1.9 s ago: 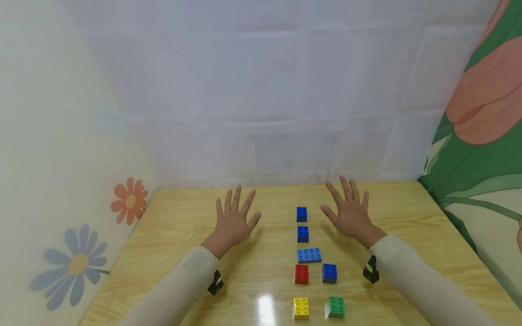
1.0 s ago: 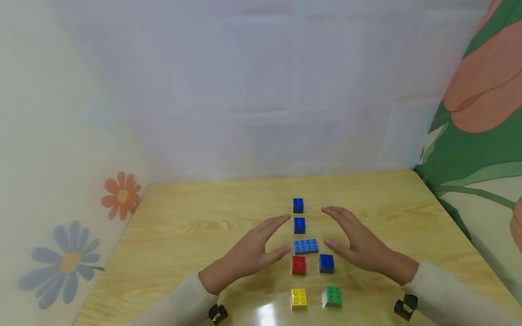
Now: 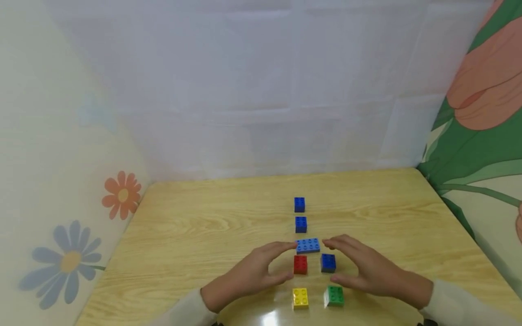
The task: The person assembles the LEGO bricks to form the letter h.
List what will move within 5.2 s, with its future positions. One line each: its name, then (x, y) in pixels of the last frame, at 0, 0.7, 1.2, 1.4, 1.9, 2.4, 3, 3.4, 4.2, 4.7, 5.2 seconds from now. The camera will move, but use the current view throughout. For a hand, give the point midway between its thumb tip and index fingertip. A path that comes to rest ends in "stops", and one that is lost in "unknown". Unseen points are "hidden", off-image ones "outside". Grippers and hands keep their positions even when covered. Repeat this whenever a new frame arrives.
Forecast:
green square LEGO brick: (335, 296) (335, 296) (335, 296) (335, 296) (334, 294) (332, 293) (324, 288) (319, 284) (307, 285) stops
left hand: (279, 256) (284, 277) (282, 286) (282, 288) (282, 294) (282, 292) stops
right hand: (309, 257) (315, 284) (316, 290) (316, 290) (315, 291) (314, 290) (307, 284) (302, 281) (290, 283) (287, 285) (286, 285)

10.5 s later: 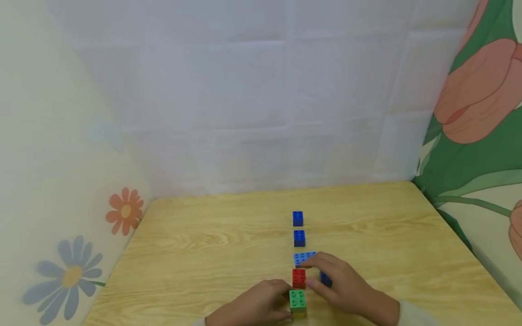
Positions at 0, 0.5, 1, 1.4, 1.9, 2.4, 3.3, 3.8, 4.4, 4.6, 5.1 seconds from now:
yellow square LEGO brick: (299, 313) (294, 311) (287, 306) (282, 301) (273, 290) (272, 283) (268, 273) (260, 266) stops
green square LEGO brick: (297, 301) (293, 298) (285, 293) (280, 287) (270, 277) (269, 272) (263, 262) (254, 256) stops
left hand: (279, 302) (274, 300) (266, 295) (259, 290) (251, 280) (249, 276) (244, 265) (237, 260) (239, 250) (241, 244) (262, 248)
right hand: (285, 270) (289, 251) (290, 243) (291, 243) (294, 244) (299, 248) (308, 270) (309, 273) stops

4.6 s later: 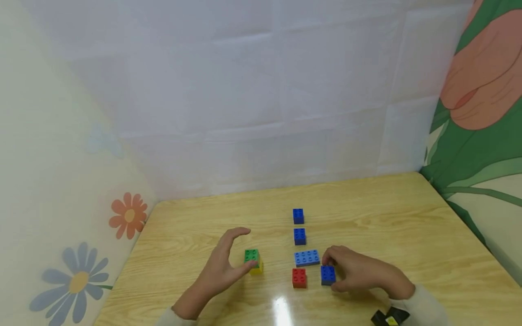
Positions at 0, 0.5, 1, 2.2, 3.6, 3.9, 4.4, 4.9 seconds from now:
dark blue square LEGO brick: (328, 275) (328, 275) (328, 275) (327, 275) (316, 261) (313, 261) (306, 261) (300, 266)
left hand: (238, 245) (259, 249) (268, 258) (280, 263) (279, 270) (279, 271) stops
right hand: (309, 275) (308, 274) (308, 274) (309, 273) (298, 260) (295, 259) (288, 258) (283, 263)

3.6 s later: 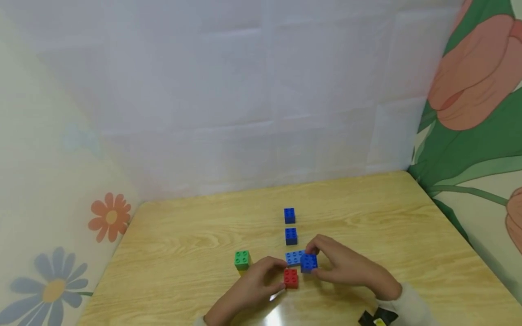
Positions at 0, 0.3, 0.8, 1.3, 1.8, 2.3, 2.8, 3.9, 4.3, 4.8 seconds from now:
dark blue square LEGO brick: (308, 262) (305, 262) (298, 262) (292, 268) (291, 273) stops
right hand: (290, 261) (287, 260) (280, 260) (275, 264) (272, 270) stops

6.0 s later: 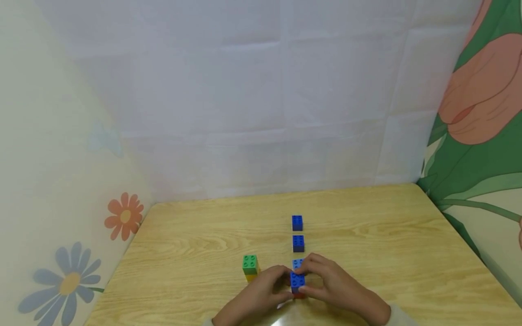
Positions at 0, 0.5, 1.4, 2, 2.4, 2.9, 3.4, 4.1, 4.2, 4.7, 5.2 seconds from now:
left hand: (278, 283) (279, 283) (278, 284) (279, 284) (278, 285) (280, 284) (279, 275) (261, 256) (254, 251) (241, 240) (236, 247)
right hand: (279, 279) (279, 279) (279, 280) (279, 280) (278, 280) (279, 278) (291, 254) (294, 246) (293, 248) (292, 251) (290, 257)

